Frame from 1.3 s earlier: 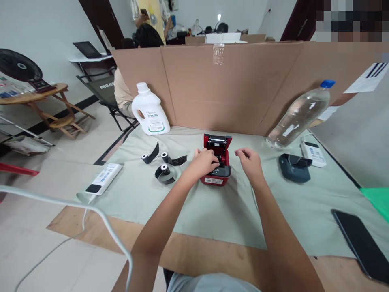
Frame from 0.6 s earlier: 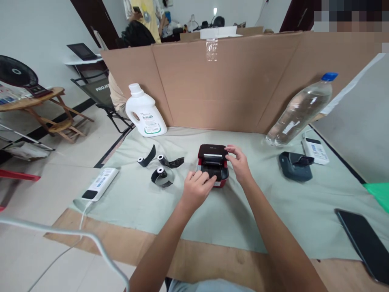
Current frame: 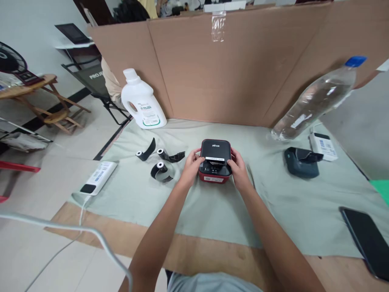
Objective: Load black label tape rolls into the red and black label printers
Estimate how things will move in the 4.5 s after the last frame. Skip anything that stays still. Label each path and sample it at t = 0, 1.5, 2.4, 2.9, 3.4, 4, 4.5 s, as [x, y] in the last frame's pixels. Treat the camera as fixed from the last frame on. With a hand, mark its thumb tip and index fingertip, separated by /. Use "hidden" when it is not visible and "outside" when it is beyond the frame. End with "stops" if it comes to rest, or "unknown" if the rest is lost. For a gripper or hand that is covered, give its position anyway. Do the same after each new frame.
black label tape roll: [141, 155] [152, 198] stops
black label tape roll: [162, 154] [162, 154] [162, 154] [149, 154] [137, 199] stops
black label tape roll: [161, 168] [161, 168] [161, 168] [161, 168] [161, 168] [157, 170] [154, 179]
left hand: [204, 158]/[202, 150] [156, 202]/[159, 183] [163, 164]/[159, 150] [150, 153]/[149, 151] [141, 195]/[135, 202] [160, 170]/[160, 166] [183, 172]/[182, 163]
right hand: [227, 160]/[228, 147] [232, 169]/[229, 165] [232, 169]/[229, 165] [232, 169]/[228, 165] [231, 169]/[228, 165] [232, 169]/[228, 166] [226, 177]/[227, 163]

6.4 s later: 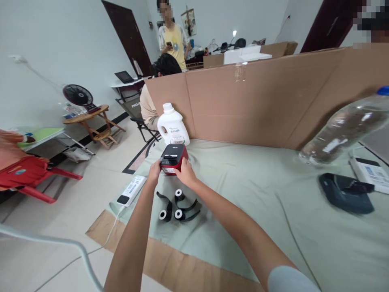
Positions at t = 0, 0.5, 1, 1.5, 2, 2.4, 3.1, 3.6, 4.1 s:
small black label printer: [345, 193] [346, 194] [319, 188] [239, 187] [238, 193] [239, 193] [239, 193] [240, 193] [240, 190]
left hand: [159, 158]/[161, 161] [243, 251]/[252, 236] [246, 251]/[252, 240] [229, 186]/[230, 176] [225, 193]/[229, 184] [220, 198]/[230, 185] [218, 198]/[231, 187] [228, 193]/[231, 184] [234, 195]/[231, 184]
right hand: [175, 171]/[183, 158] [341, 196]/[372, 192] [294, 189]/[318, 186] [231, 194]/[250, 188] [235, 204]/[250, 186] [235, 207]/[250, 186] [236, 208]/[249, 186] [242, 207]/[250, 186] [254, 181]/[245, 173]

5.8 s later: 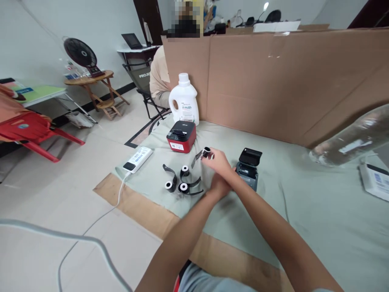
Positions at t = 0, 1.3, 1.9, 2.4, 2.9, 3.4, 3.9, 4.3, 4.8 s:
black label tape roll: [184, 189] [184, 189] [186, 185] [240, 181] [247, 181] [251, 184] [247, 172] [248, 173] hidden
black label tape roll: [207, 152] [189, 161] stops
right hand: [203, 158]/[205, 158] [190, 174]/[186, 173] [188, 185]/[178, 179] [241, 183]/[234, 175] [256, 184]/[249, 174] [254, 181]/[246, 175] [253, 170]/[248, 166] [257, 161]/[260, 156] [254, 173]/[253, 168]

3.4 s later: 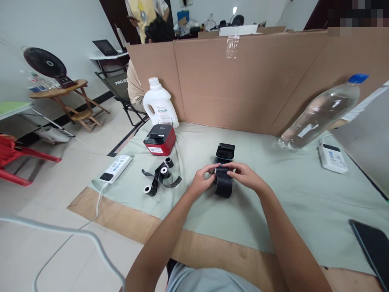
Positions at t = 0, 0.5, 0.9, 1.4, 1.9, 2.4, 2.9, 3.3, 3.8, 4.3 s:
red and black label printer: [160, 140] [160, 140] [160, 140] [160, 140] [160, 140] [160, 140] [160, 140] [160, 140] [161, 140] [190, 133]
small black label printer: [224, 168] [223, 170] [223, 170] [222, 173] [222, 176] [238, 168] [314, 176] [307, 169] [315, 176] [315, 176]
black label tape roll: [223, 175] [223, 165] [223, 165] hidden hidden hidden hidden hidden hidden hidden
left hand: [215, 174]/[220, 166] [220, 179]/[223, 172] [222, 191]/[227, 174] [219, 188]/[210, 172] [218, 185]/[212, 172] [220, 189]/[215, 175] [222, 194]/[223, 181] [190, 168]/[193, 165] [149, 137]/[152, 140] unknown
right hand: [227, 172]/[221, 168] [228, 163]/[224, 159] [231, 154]/[234, 149] [229, 165]/[228, 161] [223, 165]/[226, 160] [232, 166]/[242, 155] [303, 168]/[319, 160] [290, 166]/[301, 154] [166, 152]/[172, 138] [186, 148]/[197, 130]

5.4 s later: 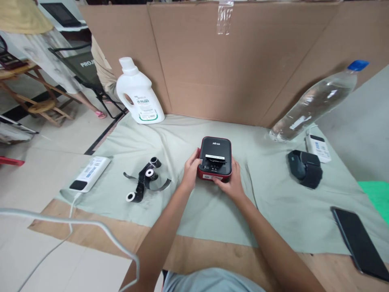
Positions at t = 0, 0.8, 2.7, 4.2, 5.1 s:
black label tape roll: [151, 175] [151, 175] [151, 175] [200, 161] [215, 158]
black label tape roll: hidden [214, 157] [155, 144] stops
right hand: [212, 176]/[229, 154] [221, 152]/[214, 152] [152, 161]/[155, 159] [210, 157]/[203, 149] [223, 151]/[216, 148]

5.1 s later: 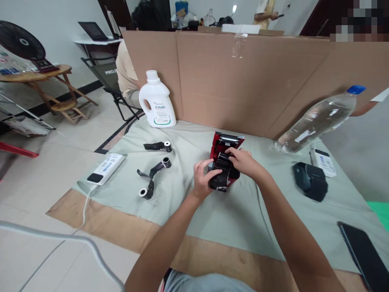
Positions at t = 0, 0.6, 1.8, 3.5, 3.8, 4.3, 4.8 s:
red and black label printer: [224, 165] [226, 160] [227, 162] [225, 164] [220, 161] [156, 134] [162, 135]
left hand: [218, 176]/[220, 169] [219, 173]/[224, 170] [216, 172]/[216, 155] [186, 158]/[186, 155] [207, 161]/[212, 158] [146, 130]/[149, 134] [173, 176]/[177, 164]
right hand: [231, 157]/[225, 155] [226, 158]/[221, 157] [237, 162]/[242, 151] [236, 177]/[238, 162] [222, 176]/[233, 158] [159, 144]/[168, 129] [264, 160]/[282, 151]

